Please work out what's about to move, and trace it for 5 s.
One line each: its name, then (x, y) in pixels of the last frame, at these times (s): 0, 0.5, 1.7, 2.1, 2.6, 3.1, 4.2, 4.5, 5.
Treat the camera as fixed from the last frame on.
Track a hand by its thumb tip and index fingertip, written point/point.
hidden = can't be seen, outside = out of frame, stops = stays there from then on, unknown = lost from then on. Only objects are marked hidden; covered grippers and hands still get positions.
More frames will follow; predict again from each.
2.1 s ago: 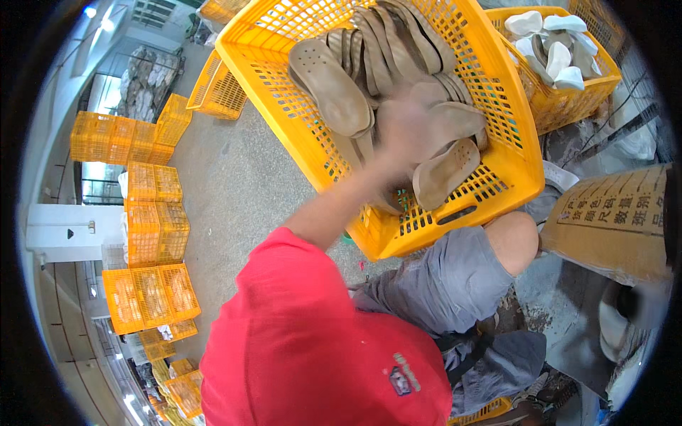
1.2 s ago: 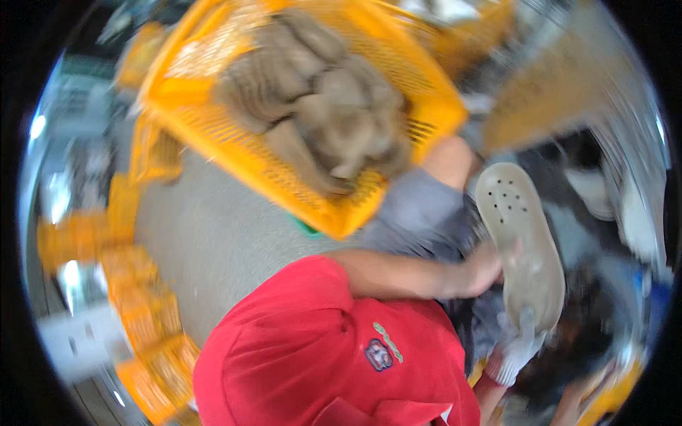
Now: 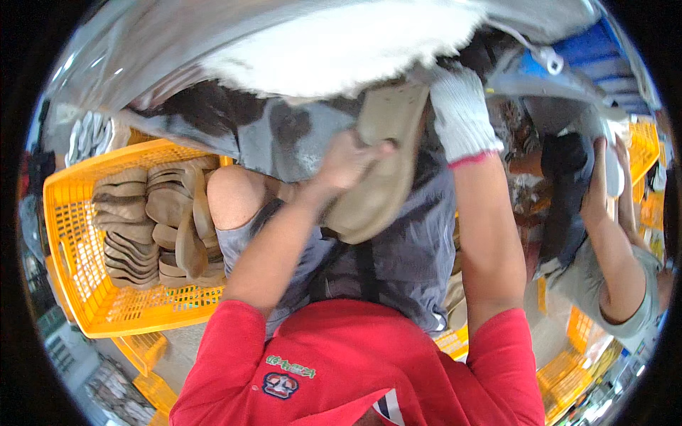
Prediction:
tan shoe sole: (380, 162) (334, 178) (330, 156) (333, 174) hidden hidden hidden hidden hidden
tan shoe sole: (190, 245) (190, 245) (190, 245) (190, 245) (180, 220) (345, 218) (426, 94) (405, 163) (351, 147)
left hand: (388, 122)/(373, 123) (324, 98)/(375, 109) (337, 86)/(367, 94) (324, 94)/(359, 96) (219, 240)/(195, 219) (365, 282)/(355, 251) (391, 72)/(394, 86) (404, 110)/(406, 120) (319, 90)/(359, 94)
right hand: (424, 99)/(419, 79) (366, 219)/(357, 190) (320, 203)/(344, 163) (316, 184)/(334, 148) (458, 249)/(467, 217) (464, 241)/(464, 213) (441, 116)/(459, 85) (418, 93)/(422, 77) (348, 185)/(355, 168)

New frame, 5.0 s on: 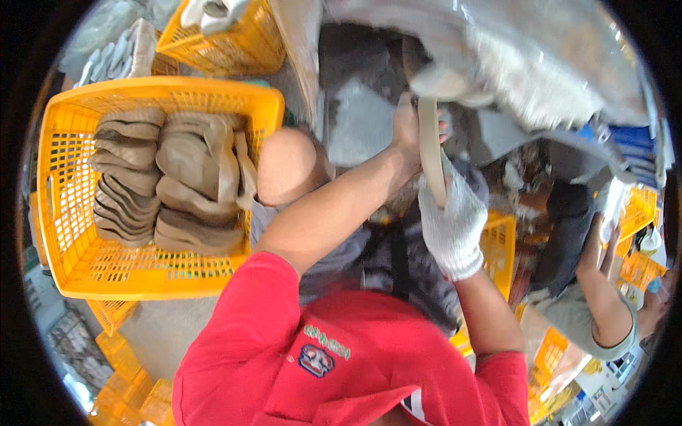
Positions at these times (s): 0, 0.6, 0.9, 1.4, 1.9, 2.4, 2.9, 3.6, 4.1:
tan shoe sole: (430, 147) (425, 179) (434, 165) (429, 193) hidden hidden hidden hidden hidden
tan shoe sole: (224, 161) (224, 161) (224, 161) (224, 161) (224, 161) (219, 258) (136, 167) stops
tan shoe sole: (194, 200) (194, 200) (194, 200) (194, 200) (194, 200) (196, 197) (198, 193) (491, 196) (428, 170)
left hand: (407, 83)/(434, 98) (404, 92)/(439, 113) (407, 90)/(433, 113) (402, 99)/(441, 114) (282, 156)/(258, 139) (127, 298)/(136, 282) (204, 179)/(184, 197) (476, 148)/(480, 145) (448, 146)/(432, 128)
right hand: (430, 183)/(440, 169) (412, 158)/(416, 129) (393, 212)/(423, 166) (407, 162)/(421, 132) (507, 253)/(520, 231) (332, 255)/(363, 179) (419, 258)/(418, 235) (483, 261)/(515, 232) (493, 112)/(487, 104)

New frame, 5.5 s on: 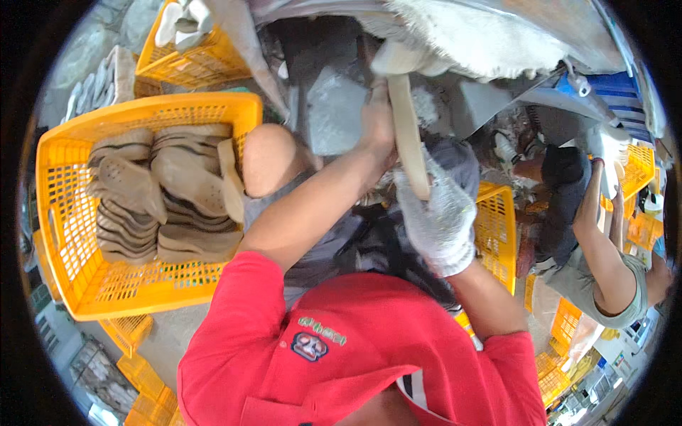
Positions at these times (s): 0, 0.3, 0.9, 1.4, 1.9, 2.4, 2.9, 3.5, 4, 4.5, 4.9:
tan shoe sole: (407, 133) (415, 152) (410, 108) (407, 108) (406, 119) (419, 156) hidden hidden hidden hidden hidden
tan shoe sole: (230, 179) (230, 179) (230, 179) (230, 179) (230, 179) (230, 179) (197, 195) (469, 101) (498, 105) (468, 127) (409, 130)
left hand: (383, 84)/(397, 89) (369, 73)/(401, 84) (369, 50)/(408, 67) (382, 64)/(441, 85) (362, 74)/(393, 71) (408, 115)/(400, 110) (233, 213)/(234, 205) (427, 79)/(425, 86) (461, 70)/(455, 74) (463, 96)/(459, 96) (379, 65)/(415, 74)
right hand: (402, 162)/(412, 138) (382, 128)/(387, 108) (390, 141)/(410, 114) (417, 151)/(420, 121) (379, 99)/(397, 81) (467, 216)/(472, 193) (448, 226)/(451, 199) (485, 129)/(486, 112) (493, 125)/(523, 101) (474, 151)/(486, 115) (406, 166)/(410, 140)

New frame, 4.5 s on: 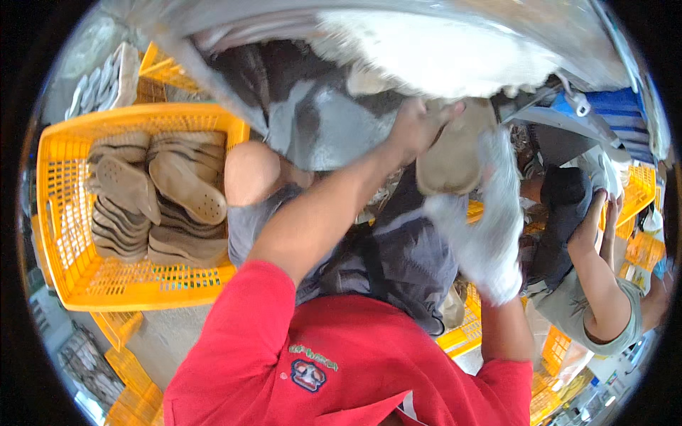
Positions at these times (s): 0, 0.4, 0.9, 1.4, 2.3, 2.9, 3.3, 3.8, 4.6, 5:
tan shoe sole: (456, 147) (389, 150) (392, 176) (387, 164) (391, 164) hidden hidden hidden hidden hidden
tan shoe sole: (188, 187) (188, 187) (188, 187) (188, 187) (188, 187) (188, 187) (383, 249) (437, 112) (400, 164) (420, 144)
left hand: (450, 114)/(448, 114) (363, 81)/(402, 89) (351, 94)/(397, 103) (365, 79)/(400, 91) (360, 92)/(391, 93) (197, 192)/(196, 193) (347, 232)/(343, 203) (405, 95)/(403, 96) (411, 128)/(399, 135) (399, 94)/(427, 110)
right hand: (455, 175)/(471, 136) (382, 187)/(387, 161) (367, 135)/(370, 119) (343, 207)/(382, 156) (356, 162)/(363, 137) (487, 270)/(505, 255) (473, 225)/(476, 200) (455, 129)/(457, 114) (447, 103)/(455, 92) (431, 193)/(428, 160)

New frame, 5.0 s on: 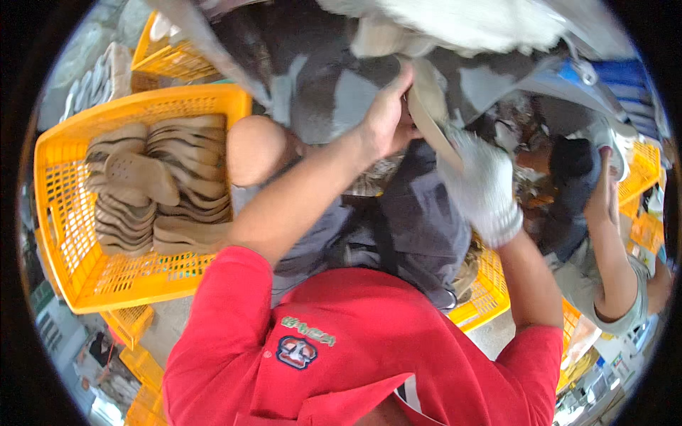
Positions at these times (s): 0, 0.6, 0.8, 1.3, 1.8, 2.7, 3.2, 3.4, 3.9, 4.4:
tan shoe sole: (142, 177) (142, 177) (142, 177) (142, 177) (142, 177) (152, 185) (476, 100) (395, 99) (423, 80) (441, 107)
tan shoe sole: (430, 110) (389, 67) (395, 129) (389, 108) (381, 125) hidden hidden hidden hidden hidden
left hand: (405, 62)/(434, 79) (368, 59)/(378, 47) (373, 65)/(419, 75) (373, 57)/(395, 68) (382, 48)/(409, 63) (110, 210)/(97, 197) (420, 55)/(427, 62) (390, 92)/(372, 75) (409, 67)/(378, 61) (432, 78)/(441, 87)
right hand: (444, 159)/(440, 125) (384, 82)/(396, 80) (383, 140)/(384, 99) (361, 150)/(388, 118) (381, 137)/(379, 102) (396, 223)/(393, 180) (484, 135)/(497, 110) (462, 75)/(459, 65) (461, 71)/(481, 61) (457, 159)/(437, 133)

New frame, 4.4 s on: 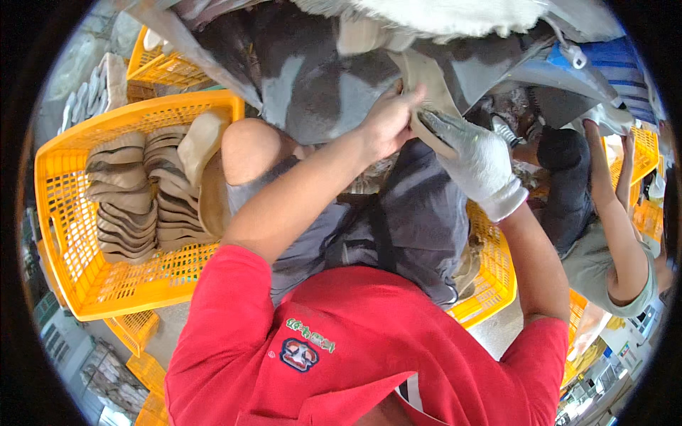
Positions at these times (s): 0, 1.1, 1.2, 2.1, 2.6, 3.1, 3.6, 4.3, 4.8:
tan shoe sole: (428, 98) (397, 125) (398, 129) (394, 129) (414, 155) hidden hidden hidden hidden
tan shoe sole: (200, 146) (200, 146) (200, 146) (200, 146) (200, 146) (182, 144) (380, 148) (390, 121) (465, 57)
left hand: (419, 71)/(431, 80) (354, 52)/(394, 67) (355, 56)/(397, 70) (337, 64)/(372, 65) (373, 72)/(402, 74) (183, 153)/(169, 146) (360, 147)/(362, 134) (399, 104)/(378, 89) (421, 51)/(413, 54)
right hand: (448, 150)/(427, 125) (349, 155)/(370, 115) (352, 162)/(381, 117) (414, 172)/(409, 132) (458, 200)/(458, 181) (467, 212)/(488, 185) (397, 200)/(397, 157) (439, 53)/(439, 47) (479, 70)/(502, 59)

